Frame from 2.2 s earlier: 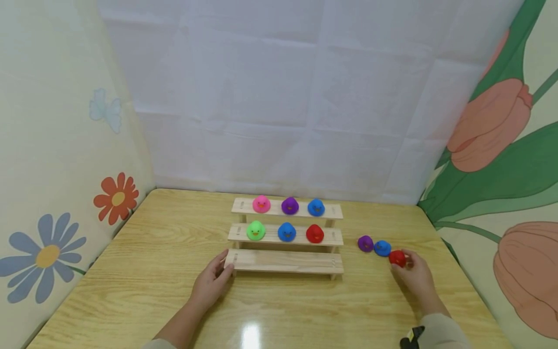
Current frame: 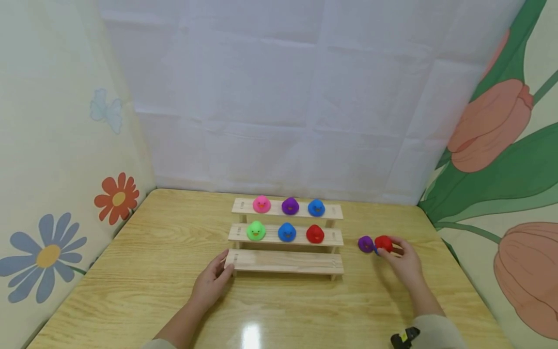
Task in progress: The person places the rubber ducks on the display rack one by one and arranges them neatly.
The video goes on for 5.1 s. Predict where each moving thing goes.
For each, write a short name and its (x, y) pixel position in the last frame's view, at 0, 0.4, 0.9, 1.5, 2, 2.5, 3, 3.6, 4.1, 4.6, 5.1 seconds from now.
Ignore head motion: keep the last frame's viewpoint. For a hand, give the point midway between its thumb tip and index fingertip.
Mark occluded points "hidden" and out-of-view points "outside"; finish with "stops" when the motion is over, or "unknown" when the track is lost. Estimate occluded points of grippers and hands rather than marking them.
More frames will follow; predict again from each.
red rubber duck: (384, 243) (374, 241) (357, 238) (334, 238) (313, 241) (292, 246) (272, 251) (257, 256) stops
right hand: (363, 241) (354, 238) (337, 236) (314, 236) (293, 240) (272, 244) (252, 250) (236, 255) stops

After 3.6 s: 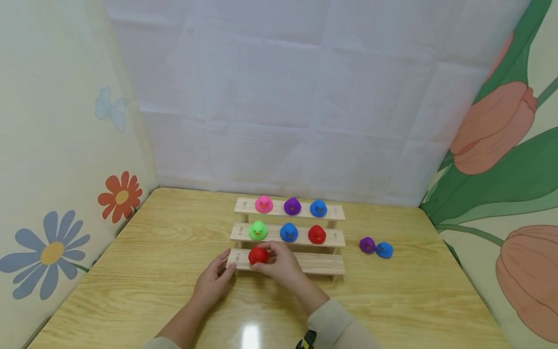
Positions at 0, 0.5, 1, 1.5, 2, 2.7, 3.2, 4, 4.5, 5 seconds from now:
right hand: (237, 255) (232, 256) (232, 256) (234, 256) (235, 255) (251, 255) (266, 252) (299, 251) (332, 244) (355, 244)

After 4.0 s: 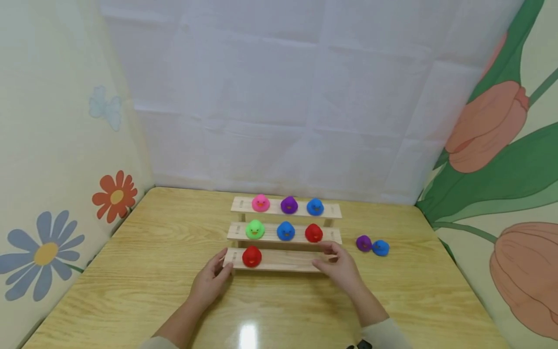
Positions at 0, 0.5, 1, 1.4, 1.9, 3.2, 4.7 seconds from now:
blue rubber duck: (380, 248) (380, 248) (380, 248) (380, 248) (381, 247) (382, 247) (363, 233)
right hand: (296, 250) (329, 242) (352, 242) (359, 243) (361, 243) (360, 243) (344, 228)

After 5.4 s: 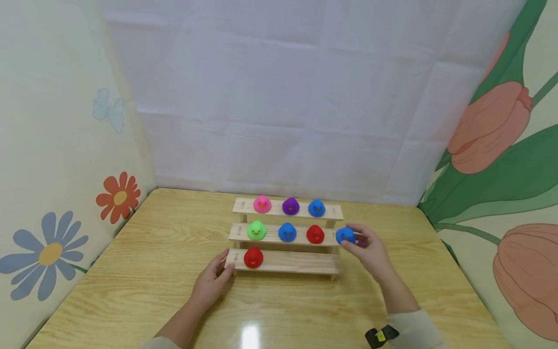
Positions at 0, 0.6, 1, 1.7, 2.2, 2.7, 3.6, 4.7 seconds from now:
blue rubber duck: (345, 237) (320, 243) (306, 248) (291, 255) (287, 259) stops
right hand: (325, 231) (300, 239) (287, 244) (271, 251) (265, 256) (263, 257) (268, 256) (307, 253)

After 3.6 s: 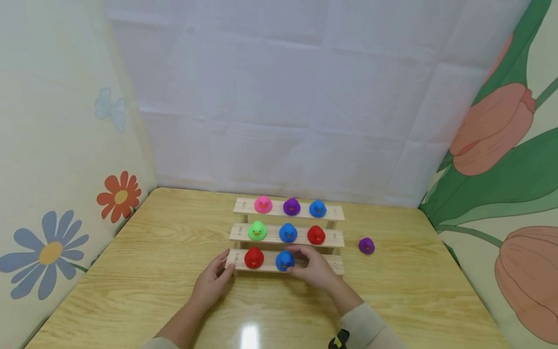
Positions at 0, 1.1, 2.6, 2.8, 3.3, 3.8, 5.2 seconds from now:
purple rubber duck: (366, 246) (366, 246) (367, 245) (366, 245) (367, 245) (363, 246) (346, 251)
right hand: (269, 256) (308, 253) (349, 242) (349, 243) (348, 243) (345, 244) (326, 248)

